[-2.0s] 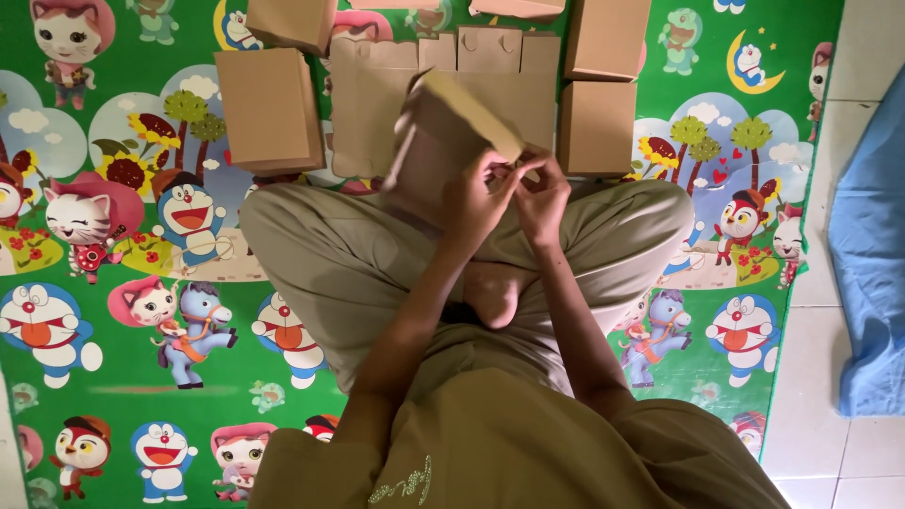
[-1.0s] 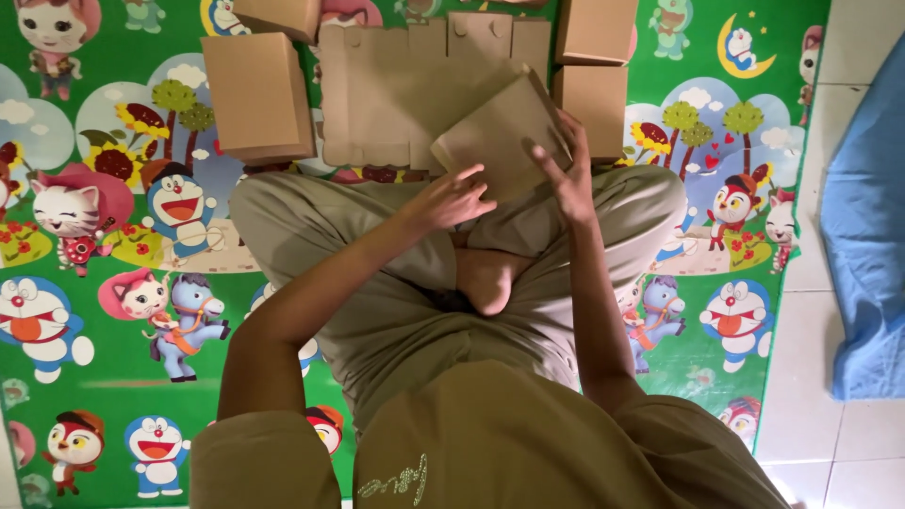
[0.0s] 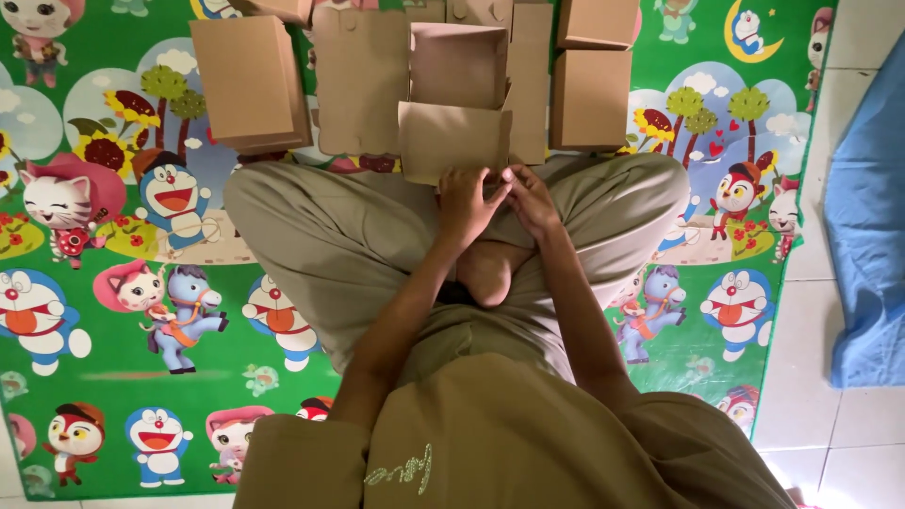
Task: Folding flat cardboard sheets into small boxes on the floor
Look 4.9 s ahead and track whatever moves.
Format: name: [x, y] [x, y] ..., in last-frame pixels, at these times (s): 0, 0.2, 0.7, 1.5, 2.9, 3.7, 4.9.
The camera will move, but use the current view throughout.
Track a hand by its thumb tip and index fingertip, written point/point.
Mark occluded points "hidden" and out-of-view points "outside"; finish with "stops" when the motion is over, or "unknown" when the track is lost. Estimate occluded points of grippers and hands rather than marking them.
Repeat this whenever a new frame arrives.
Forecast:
small brown cardboard box with hinged lid: [457, 102] [452, 110] [447, 110] [450, 119] [439, 107] [444, 121] [444, 121]
left hand: [508, 187]/[487, 173] [498, 183]/[482, 175] [498, 185]/[488, 175] [501, 181]/[489, 172] [462, 143]/[461, 143] [474, 151]/[478, 146] [502, 167]/[491, 142]
right hand: [506, 170]/[503, 169] [507, 171]/[499, 173] [504, 175]/[504, 172] [494, 185]/[497, 179] [480, 149]/[489, 153] [487, 154]/[489, 160] [493, 155]/[496, 154]

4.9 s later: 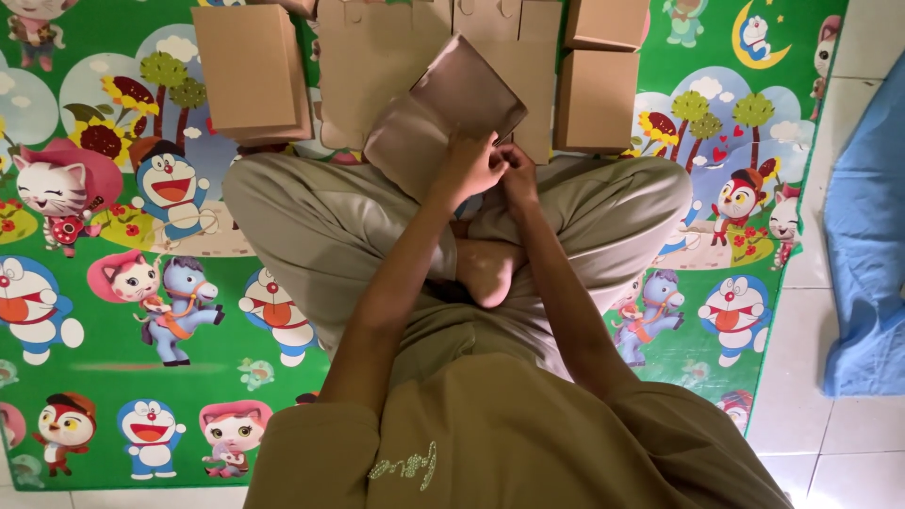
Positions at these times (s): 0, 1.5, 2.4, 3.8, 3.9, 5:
small brown cardboard box with hinged lid: [445, 117] [450, 93] [467, 108] [465, 123] [464, 122] outside
left hand: [502, 165]/[492, 139] [413, 111]/[376, 72] [428, 143]/[430, 96] [464, 162]/[411, 128] [462, 158]/[407, 123] [423, 155]/[378, 128]
right hand: [494, 153]/[497, 152] [526, 116]/[512, 140] [522, 38]/[507, 61] [515, 112]/[517, 110] [517, 120]/[519, 111] [540, 73]/[557, 59]

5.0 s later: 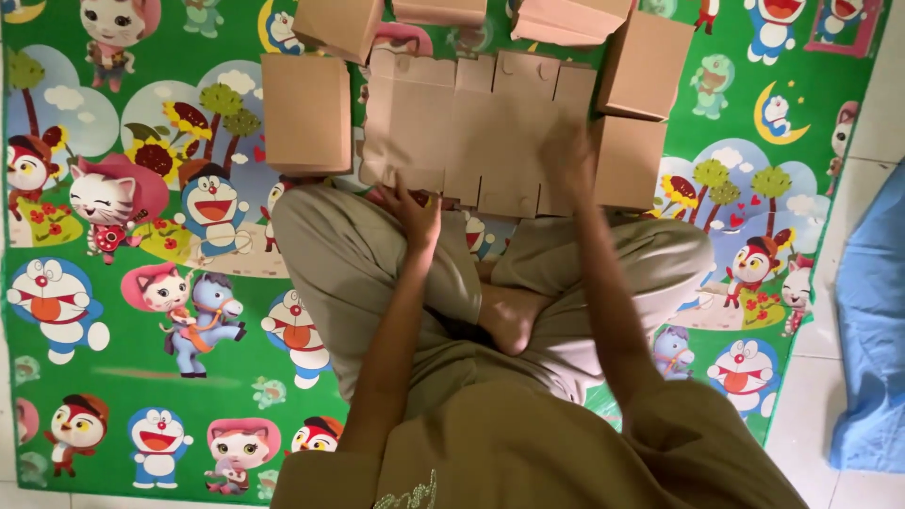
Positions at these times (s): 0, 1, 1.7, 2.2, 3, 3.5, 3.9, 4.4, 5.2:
flat die-cut cardboard sheet: [477, 131] [469, 136] [466, 132] [479, 135] [486, 129] [473, 128] [497, 124] [468, 131] [469, 132]
left hand: [441, 197]/[400, 169] [465, 202]/[450, 165] [492, 240]/[502, 205] [489, 205]/[493, 190] [463, 194]/[449, 164] [470, 185]/[458, 156] [503, 199]/[518, 174] [477, 194]/[465, 164] [426, 169]/[400, 145]
right hand: [559, 131]/[576, 118] [510, 182]/[506, 166] [520, 156]/[534, 118] [541, 164]/[540, 149] [483, 201]/[472, 167] [466, 128]/[465, 108] [527, 164]/[525, 139] [489, 100]/[478, 71] [450, 166]/[491, 135]

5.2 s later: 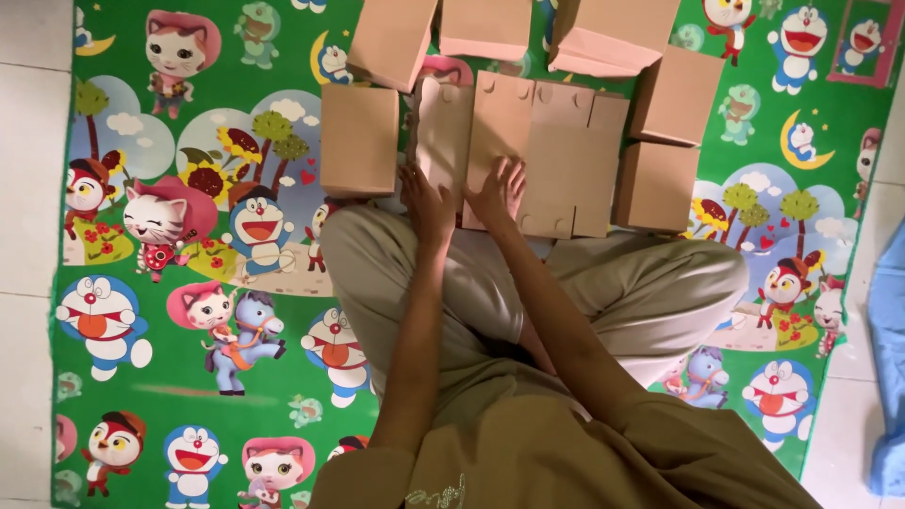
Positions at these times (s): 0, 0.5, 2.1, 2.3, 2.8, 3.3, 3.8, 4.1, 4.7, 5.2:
flat die-cut cardboard sheet: [488, 153] [497, 151] [504, 145] [505, 141] [496, 155] [502, 157] [496, 152] [488, 154] [502, 155] [490, 171]
left hand: [441, 187]/[418, 164] [437, 164]/[436, 140] [522, 156]/[510, 126] [523, 165]/[508, 126] [470, 239]/[467, 204] [477, 233]/[462, 195] [476, 221]/[462, 214] [460, 211]/[449, 204] [448, 204]/[448, 200] [441, 219]/[442, 220]
right hand: [464, 185]/[505, 157] [551, 201]/[573, 159] [534, 194]/[543, 152] [534, 188]/[542, 152] [508, 163]/[513, 132] [515, 216]/[526, 182] [475, 231]/[466, 211] [513, 225]/[521, 205] [599, 227]/[601, 206] [578, 248]/[569, 223]

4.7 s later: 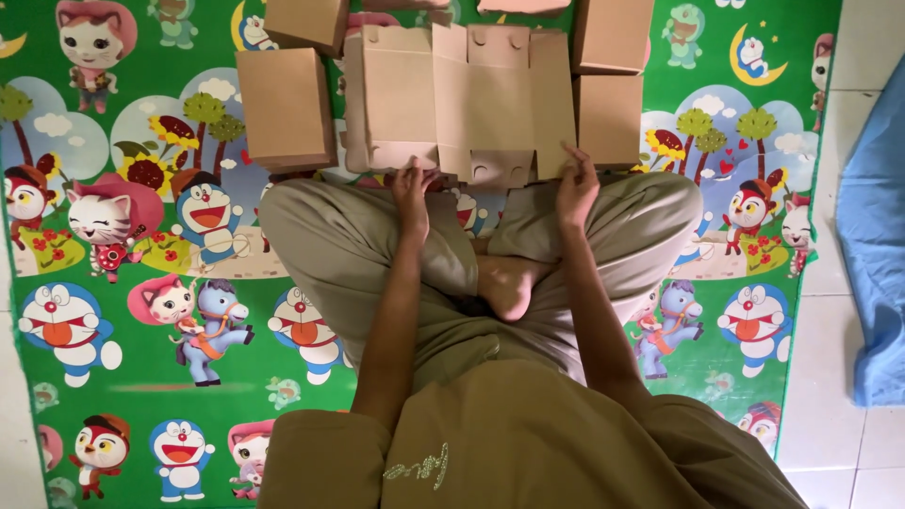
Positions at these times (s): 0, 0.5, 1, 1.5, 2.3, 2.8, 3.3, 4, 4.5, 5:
flat die-cut cardboard sheet: [464, 103] [457, 124] [451, 125] [447, 110] [450, 113] [452, 109] [454, 100] [447, 94] [449, 97] [454, 97]
left hand: [417, 162]/[418, 159] [415, 181]/[419, 183] [445, 184]/[437, 188] [455, 141]/[419, 136] [469, 163]/[464, 129] [465, 175]/[463, 149] [458, 178]/[464, 140] [391, 151]/[386, 143] [406, 160]/[391, 145] [412, 156]/[399, 145]
right hand: [570, 164]/[570, 142] [553, 190]/[541, 166] [524, 179]/[531, 170] [520, 164]/[561, 139] [498, 157]/[515, 158] [495, 156]/[515, 150] [484, 156]/[511, 145] [487, 155]/[511, 142] stops

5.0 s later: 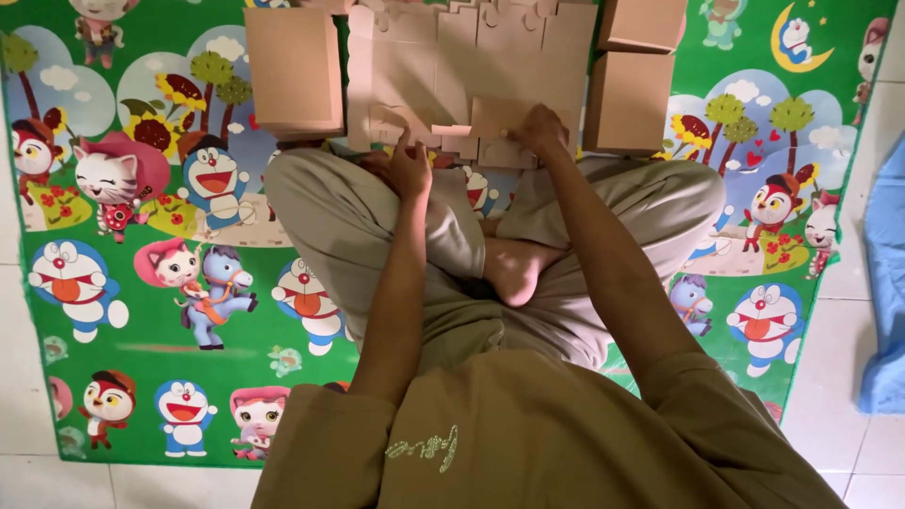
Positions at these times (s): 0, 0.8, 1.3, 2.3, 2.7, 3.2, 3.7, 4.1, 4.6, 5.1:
flat die-cut cardboard sheet: [471, 73] [471, 70] [473, 88] [478, 85] [480, 107] [473, 119] [475, 109] [476, 104] [475, 110] [485, 108]
left hand: [424, 134]/[411, 121] [422, 121]/[404, 104] [450, 134]/[396, 111] [461, 160]/[462, 131] [500, 93]/[500, 45] [507, 100]/[507, 40] [490, 123]/[509, 105] [495, 100]/[493, 71] [479, 113]/[476, 79] [487, 139]/[480, 93]
right hand: [509, 133]/[533, 121] [491, 142]/[516, 115] [464, 139]/[529, 97] [558, 158]/[556, 145] [586, 130]/[597, 98] [563, 84]/[568, 61] [555, 115]/[540, 74] [544, 123]/[521, 82] [534, 134]/[521, 95] [522, 140]/[505, 87]

